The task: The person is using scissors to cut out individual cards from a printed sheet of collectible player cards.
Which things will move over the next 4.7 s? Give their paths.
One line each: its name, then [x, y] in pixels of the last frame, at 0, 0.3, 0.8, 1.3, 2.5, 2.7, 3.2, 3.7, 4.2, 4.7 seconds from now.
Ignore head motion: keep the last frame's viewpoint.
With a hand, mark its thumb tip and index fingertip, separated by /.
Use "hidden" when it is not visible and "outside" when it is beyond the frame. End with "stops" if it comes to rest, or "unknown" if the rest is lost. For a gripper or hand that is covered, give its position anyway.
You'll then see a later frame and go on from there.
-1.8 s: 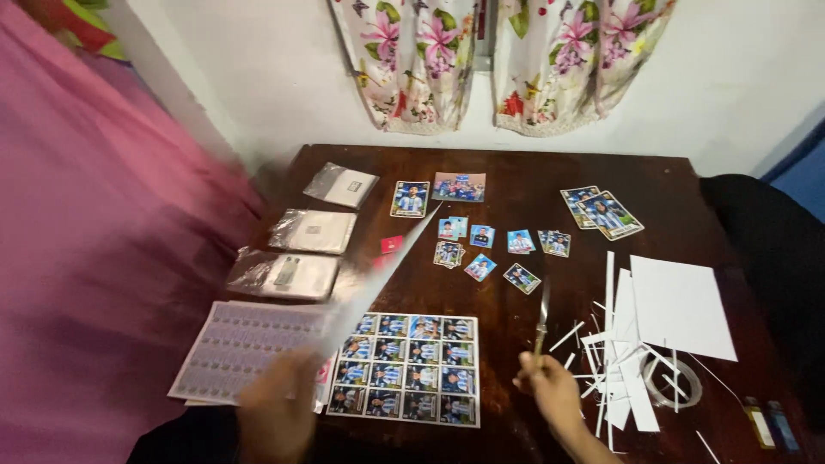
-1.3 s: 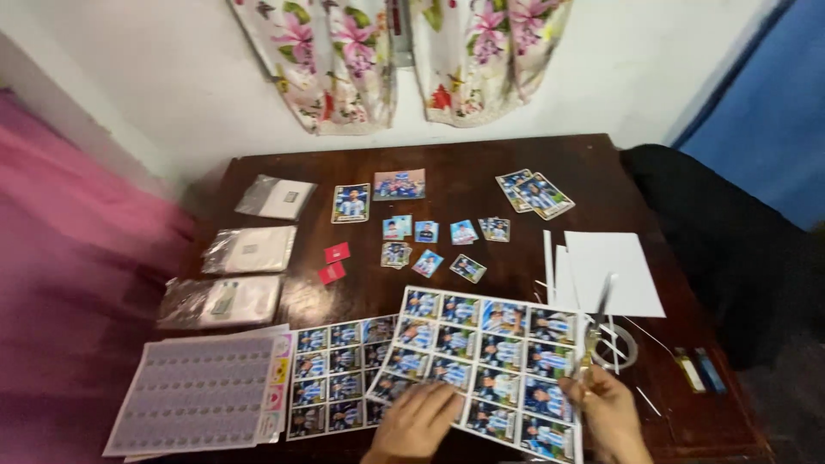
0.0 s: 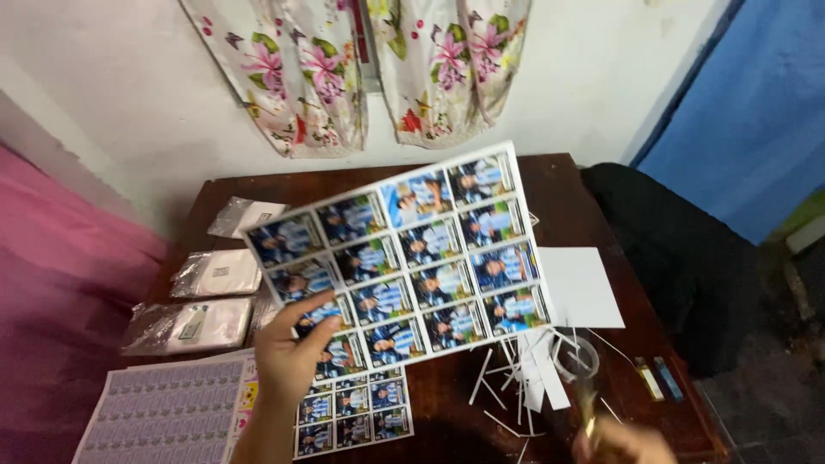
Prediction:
printed sheet of player cards: [406, 268] [395, 249] [409, 268] [411, 268] [411, 271] [412, 271] [409, 280] [409, 296] [402, 305] [390, 311]
gold-handled scissors: [586, 402] [531, 396] [524, 385] [526, 387] [525, 387] [525, 389] [522, 391] [518, 393] [508, 406] [511, 412]
left hand: [335, 322]/[329, 298] [315, 312]/[304, 285] [325, 333]/[319, 306] [327, 333]/[319, 305] [326, 334]/[316, 308] [325, 336]/[315, 309] [327, 341]/[316, 313] [324, 352]/[318, 327] [311, 359]/[305, 331] [298, 360]/[292, 332]
right hand: [585, 458]/[581, 444] [542, 450]/[540, 443] [529, 451]/[529, 441] [533, 450]/[533, 447] [527, 461]/[543, 453] outside/[550, 454] outside/[549, 462] [531, 463]/[536, 459] [548, 462]/outside [582, 461]/outside

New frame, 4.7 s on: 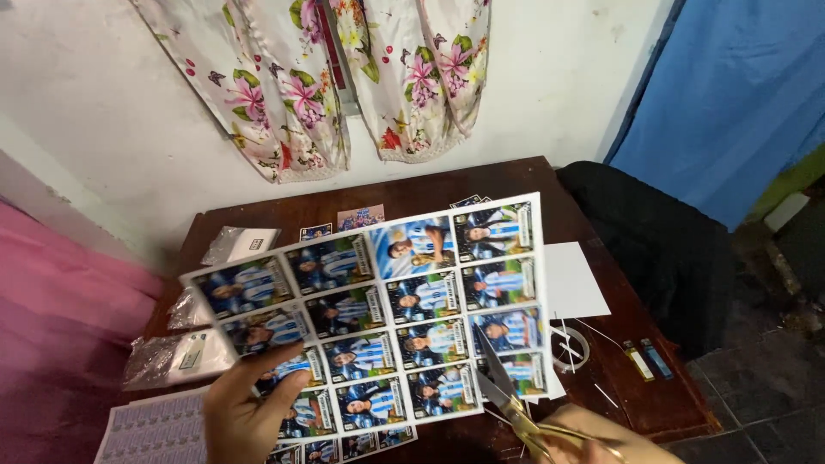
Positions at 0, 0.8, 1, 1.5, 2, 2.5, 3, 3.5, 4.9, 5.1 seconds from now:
printed sheet of player cards: [387, 320] [424, 314] [423, 315] [423, 310] [419, 310] [442, 344] [443, 343] [442, 339] [439, 342] [435, 337]
gold-handled scissors: [512, 406] [516, 378] [518, 380] [520, 382] [521, 385] [531, 373] [529, 371] [528, 371] [509, 357] [508, 349]
left hand: [302, 376]/[293, 349] [350, 373]/[344, 347] [350, 373]/[343, 346] [351, 369]/[341, 344] [345, 367]/[338, 344] [362, 384]/[358, 360] [364, 387]/[360, 363] [364, 383]/[360, 359] [409, 360]/[410, 344] [404, 360]/[405, 342]
right hand: [582, 445]/outside [525, 430]/[526, 436] [523, 431]/[529, 438] [510, 427]/[532, 435] [511, 425]/[536, 434] [537, 416]/[531, 421] [525, 411]/[512, 401] [516, 409]/[536, 417] [497, 363]/[501, 378] [497, 358]/[501, 374]

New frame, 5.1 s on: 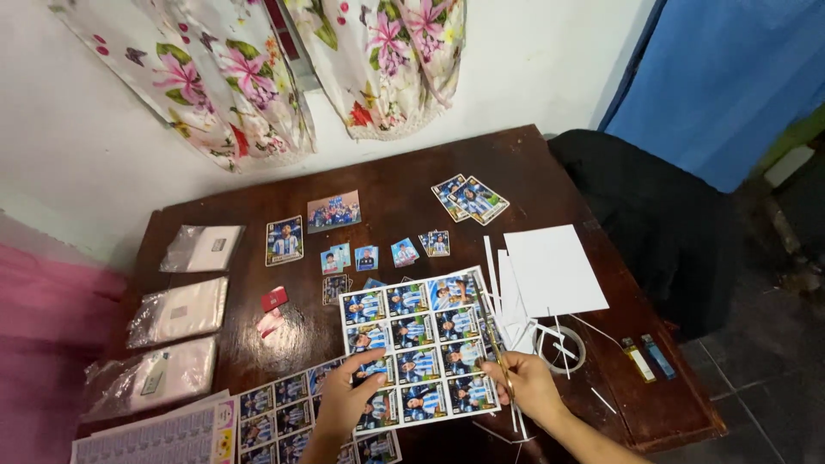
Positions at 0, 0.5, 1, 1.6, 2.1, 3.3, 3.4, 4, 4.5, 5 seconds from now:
printed sheet of player cards: [416, 347] [410, 376] [418, 286] [398, 258] [415, 263] [411, 256] [408, 256] [402, 274] [428, 322] [423, 321]
gold-handled scissors: [498, 353] [516, 279] [631, 300] [578, 396] [586, 410] [583, 404] [582, 404] [575, 410] [592, 436] [583, 431]
left hand: [382, 377]/[383, 355] [353, 383]/[368, 357] [391, 394]/[383, 368] [378, 357]/[364, 324] [385, 366]/[368, 330] [385, 365]/[370, 333] [385, 366]/[369, 332] [378, 376]/[360, 341] [394, 418]/[380, 383] [394, 416]/[380, 381]
right hand: [485, 364]/[490, 380] [516, 342]/[521, 335] [566, 360]/[565, 360] outside/[579, 452] outside/[580, 462] outside outside outside outside outside

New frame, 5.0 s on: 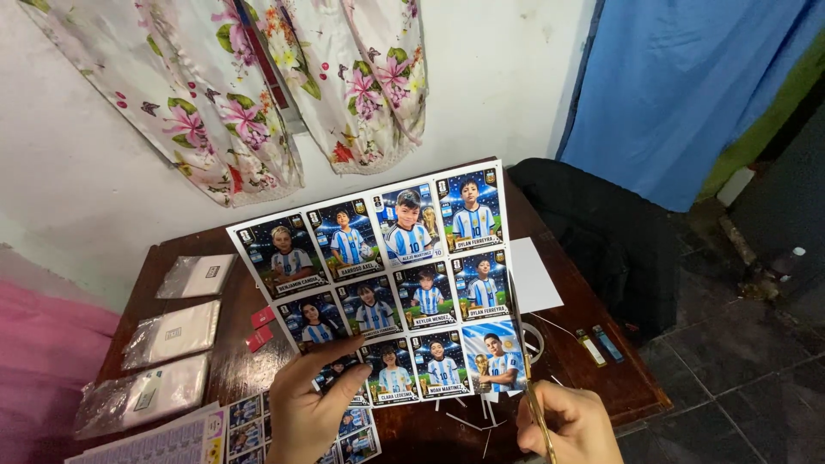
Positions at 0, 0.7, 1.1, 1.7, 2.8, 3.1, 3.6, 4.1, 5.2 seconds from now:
printed sheet of player cards: [391, 291] [395, 291] [419, 323] [419, 326] [428, 339] [434, 330] [441, 312] [441, 319] [362, 283]
gold-handled scissors: [527, 380] [527, 385] [543, 380] [540, 380] [538, 355] [540, 346] [536, 309] [504, 242] [528, 377]
left hand: [368, 371]/[355, 341] [368, 368]/[357, 338] [381, 392]/[375, 363] [384, 392]/[377, 365] [387, 398]/[386, 372] [395, 387]/[396, 361] [408, 361]/[407, 337] [381, 347]/[393, 333] [341, 359]/[327, 333]
right hand: [520, 436]/[534, 429] [509, 426]/[527, 427] [538, 430]/[514, 401] [518, 422]/[519, 405] [525, 388]/[511, 376] [520, 377]/[517, 371] [522, 344]/[529, 350] [522, 289]/[534, 290] [548, 441]/[541, 439]

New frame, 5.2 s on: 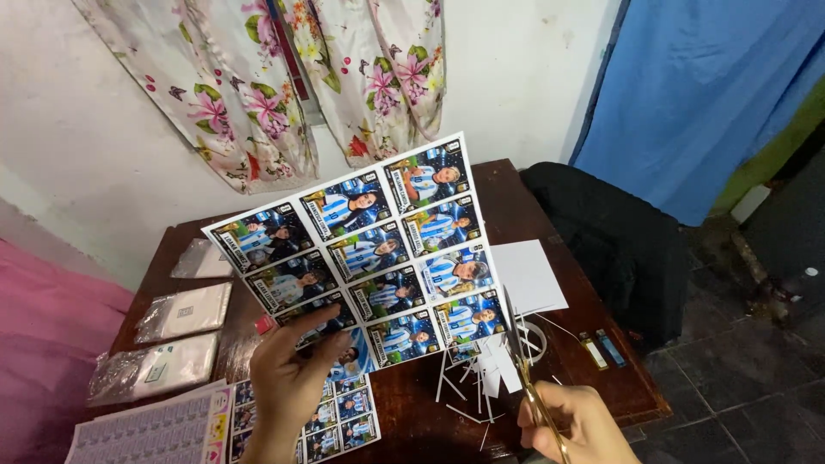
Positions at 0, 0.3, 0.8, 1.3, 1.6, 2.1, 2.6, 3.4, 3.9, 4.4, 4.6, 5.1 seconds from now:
printed sheet of player cards: [367, 264] [367, 266] [364, 268] [364, 267] [365, 267] [371, 263] [377, 261] [386, 268] [408, 287] stops
left hand: [343, 336]/[331, 310] [341, 341]/[330, 313] [339, 344]/[328, 316] [336, 343]/[327, 316] [337, 342]/[328, 315] [339, 335]/[331, 309] [343, 333]/[334, 306] [347, 334]/[343, 307] [365, 351]/[362, 323] stops
right hand: [539, 426]/[533, 428] [541, 433]/[533, 431] [540, 438]/[534, 435] [545, 439]/[536, 438] [546, 441]/[537, 440] [544, 438]/[537, 441] [532, 438]/[544, 441] [535, 433]/[542, 436] [536, 418]/[529, 416] [524, 414]/[533, 417] [522, 413]/[532, 416] [512, 409]/[530, 414]

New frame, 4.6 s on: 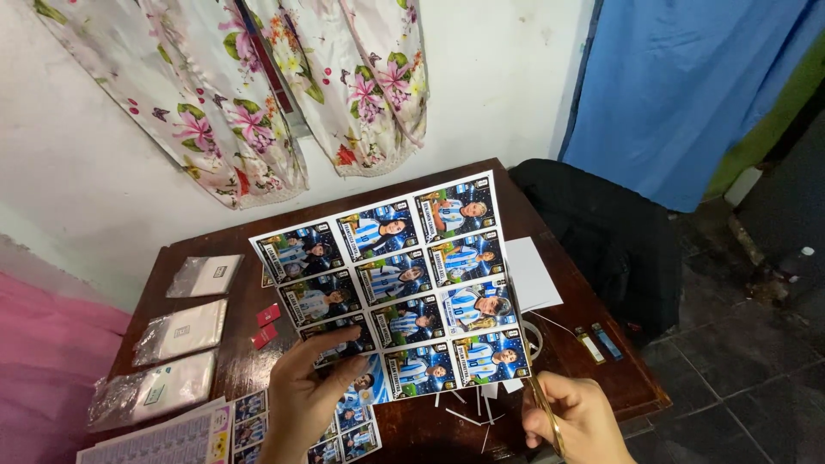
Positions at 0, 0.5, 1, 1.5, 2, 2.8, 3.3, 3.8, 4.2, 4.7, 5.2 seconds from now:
printed sheet of player cards: [397, 294] [394, 295] [420, 320] [422, 323] [423, 323] [431, 336] [441, 325] [442, 307] [438, 324] [395, 260] [374, 245]
gold-handled scissors: [532, 374] [530, 376] [538, 358] [538, 359] [540, 363] [544, 341] [545, 333] [571, 247] [484, 244] [521, 248] [509, 359]
left hand: [359, 361]/[354, 333] [357, 362]/[351, 333] [376, 380]/[370, 352] [379, 381]/[374, 354] [380, 381]/[374, 354] [384, 390]/[384, 360] [397, 374]/[396, 350] [399, 350]/[399, 329] [377, 349]/[389, 331] [374, 340]/[367, 316] [356, 320]/[347, 292]
right hand: [522, 416]/[532, 418] [512, 412]/[531, 416] [542, 403]/[512, 384] [534, 397]/[516, 388] [523, 391]/[526, 394] [535, 377]/[520, 370] [528, 363]/[529, 367] [556, 287]/[564, 305] [509, 291]/[520, 290] [495, 297]/[497, 294] [510, 415]/[514, 422]

